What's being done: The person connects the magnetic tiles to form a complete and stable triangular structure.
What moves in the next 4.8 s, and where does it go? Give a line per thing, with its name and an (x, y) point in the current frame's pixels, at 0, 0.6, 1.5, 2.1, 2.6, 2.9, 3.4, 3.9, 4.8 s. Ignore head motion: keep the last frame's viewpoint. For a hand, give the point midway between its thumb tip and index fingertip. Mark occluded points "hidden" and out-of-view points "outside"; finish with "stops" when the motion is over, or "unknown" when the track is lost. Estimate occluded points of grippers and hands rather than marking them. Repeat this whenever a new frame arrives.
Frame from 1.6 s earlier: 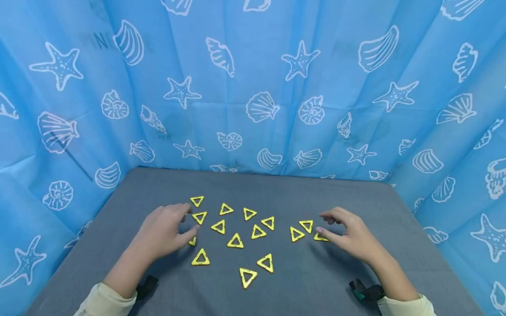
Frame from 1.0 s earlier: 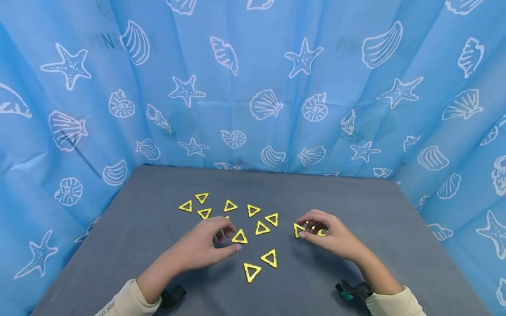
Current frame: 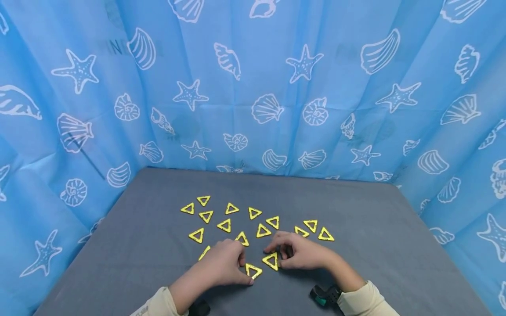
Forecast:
yellow and red triangular magnetic tile: (206, 254) (206, 254) (206, 254) (206, 254) (206, 254) (206, 254) (209, 254) (215, 251) (233, 254)
left hand: (253, 277) (250, 273) (251, 272) (251, 272) (243, 261) (223, 254) (211, 256) (218, 254) (239, 254)

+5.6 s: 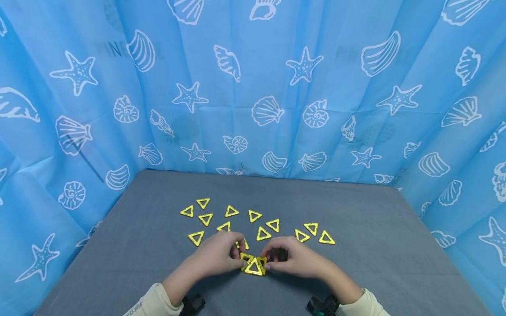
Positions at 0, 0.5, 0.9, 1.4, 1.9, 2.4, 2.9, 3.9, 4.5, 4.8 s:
yellow and red triangular magnetic tile: (263, 263) (262, 263) (260, 264) (258, 264) (259, 265) (259, 265) (256, 265) (250, 265) stops
yellow and red triangular magnetic tile: (247, 262) (249, 262) (251, 263) (252, 263) (252, 264) (251, 265) (249, 267) (248, 271) stops
yellow and red triangular magnetic tile: (301, 236) (301, 236) (301, 236) (301, 236) (301, 236) (301, 236) (301, 236) (300, 238) (290, 253) (281, 262)
left hand: (250, 261) (253, 264) (254, 265) (255, 266) (257, 265) (258, 267) (254, 273) (253, 272) stops
right hand: (267, 262) (267, 263) (266, 263) (265, 264) (268, 260) (278, 247) (293, 235) (302, 239) (289, 254) (281, 263)

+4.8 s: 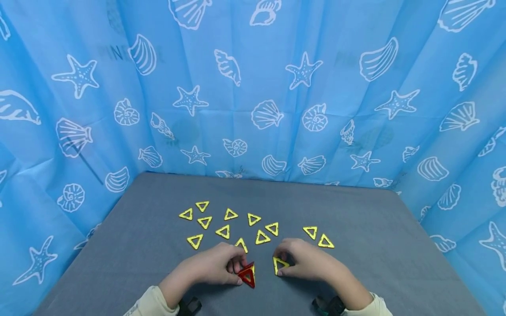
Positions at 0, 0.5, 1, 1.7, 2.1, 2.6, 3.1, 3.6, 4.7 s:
yellow and red triangular magnetic tile: (280, 265) (270, 271) (265, 272) (261, 273) (261, 273) (259, 272) (256, 271) stops
right hand: (280, 267) (268, 273) (267, 273) (268, 277) (268, 275) (264, 272) (260, 271) (259, 271) (266, 253)

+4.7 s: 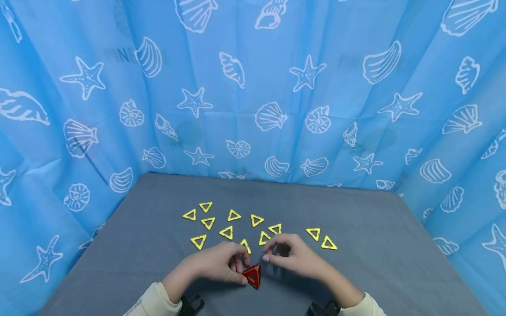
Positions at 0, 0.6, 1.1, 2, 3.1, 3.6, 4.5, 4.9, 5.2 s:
left hand: (253, 273) (251, 235) (248, 242) (250, 247) (251, 247) (251, 248) (251, 247) (240, 231) (231, 231)
right hand: (269, 254) (265, 228) (272, 233) (271, 239) (268, 246) (266, 247) (263, 243) stops

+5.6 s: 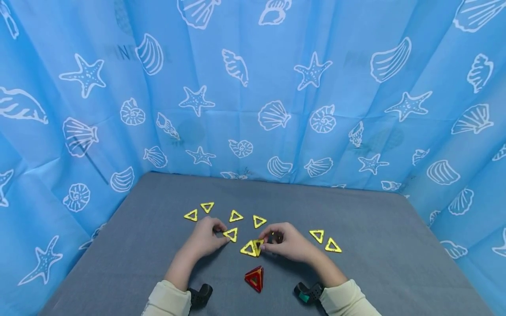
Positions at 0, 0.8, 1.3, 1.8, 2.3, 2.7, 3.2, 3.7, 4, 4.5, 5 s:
yellow and red triangular magnetic tile: (232, 234) (235, 236) (238, 238) (243, 243) (245, 245) (246, 246) (246, 246) (246, 246) (246, 246) (247, 246) (250, 246)
left hand: (233, 237) (236, 235) (240, 235) (247, 240) (250, 243) (252, 244) (246, 239) (221, 226) (207, 230) (200, 242) (202, 244)

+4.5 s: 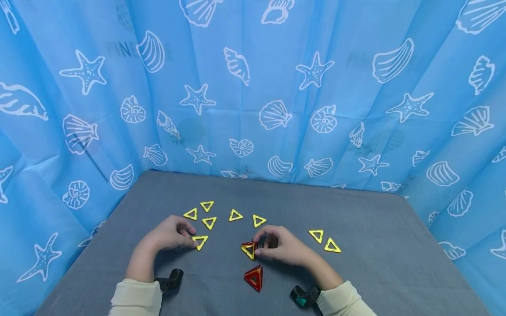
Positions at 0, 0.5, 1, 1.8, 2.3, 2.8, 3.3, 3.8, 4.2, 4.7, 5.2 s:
yellow and red triangular magnetic tile: (200, 241) (201, 241) (204, 240) (218, 244) (228, 246) (234, 249) (237, 249) (241, 250) (246, 250) stops
left hand: (200, 241) (201, 243) (205, 241) (220, 243) (229, 246) (236, 248) (240, 249) (243, 250) (251, 247) (253, 249) (255, 250)

